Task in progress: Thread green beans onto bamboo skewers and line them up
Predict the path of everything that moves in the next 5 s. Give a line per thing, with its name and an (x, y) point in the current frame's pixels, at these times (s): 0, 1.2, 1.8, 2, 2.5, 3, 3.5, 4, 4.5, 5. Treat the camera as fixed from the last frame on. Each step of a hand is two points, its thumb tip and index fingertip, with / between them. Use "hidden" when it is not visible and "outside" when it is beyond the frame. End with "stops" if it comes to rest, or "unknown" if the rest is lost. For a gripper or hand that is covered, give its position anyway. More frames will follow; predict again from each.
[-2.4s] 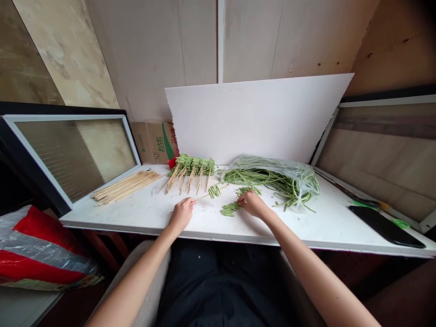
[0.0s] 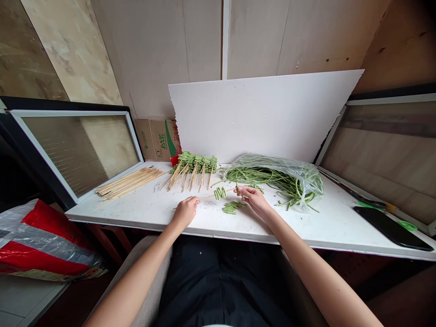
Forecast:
right hand: (239, 188)/(236, 192) (239, 188)/(238, 192) (235, 191)/(235, 193) (234, 191)/(235, 193) (234, 192)/(235, 195) (232, 192)/(231, 192) (235, 193)/(231, 196) (234, 187)/(233, 184) (238, 183)/(234, 182) (234, 187)/(233, 187)

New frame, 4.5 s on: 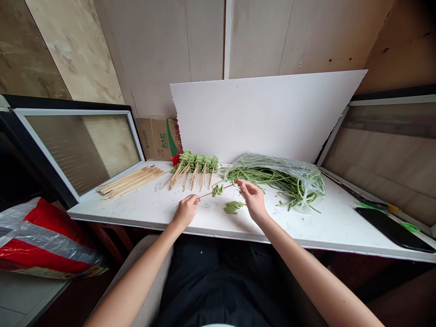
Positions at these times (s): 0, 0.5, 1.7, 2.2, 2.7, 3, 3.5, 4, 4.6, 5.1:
short green bean piece: (234, 183) (233, 185) (236, 187) (250, 183) hidden hidden hidden hidden hidden hidden
right hand: (240, 183)/(236, 181) (236, 187)/(234, 187) (238, 188)/(247, 172) (250, 183)/(255, 174) (277, 171)/(257, 174) (283, 168)/(250, 170) (258, 174)/(244, 173) (257, 178)/(241, 172) (244, 197)/(240, 196) (244, 202)/(241, 203)

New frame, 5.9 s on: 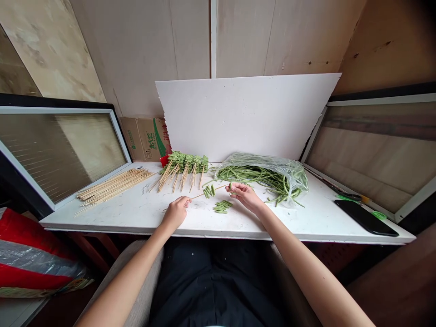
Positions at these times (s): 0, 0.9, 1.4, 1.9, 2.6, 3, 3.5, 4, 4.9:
short green bean piece: (230, 187) (229, 188) (229, 188) (229, 190) (226, 187) (225, 187) (224, 188) (223, 188) (217, 192)
right hand: (232, 188)/(231, 190) (232, 190)/(229, 190) (232, 190)/(230, 192) (231, 191)/(230, 194) (227, 186)/(227, 190) (227, 186)/(224, 189) (226, 188)/(223, 189) (225, 187)/(224, 193) (218, 192)/(217, 198)

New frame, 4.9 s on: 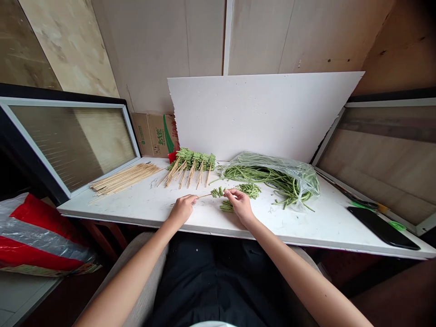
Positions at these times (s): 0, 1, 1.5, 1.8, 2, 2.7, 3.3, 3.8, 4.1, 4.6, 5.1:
short green bean piece: hidden (232, 201) (235, 193) (239, 188) (238, 187) (236, 188) (236, 188) (234, 187) stops
right hand: (226, 191)/(224, 196) (232, 200)/(233, 201) (232, 196)/(235, 193) (239, 188)/(243, 194) (239, 188)/(242, 193) (238, 188)/(240, 194) (237, 189)/(240, 194) (237, 188)/(234, 189) (237, 188)/(234, 189) (236, 184)/(234, 188) (235, 185)/(233, 186)

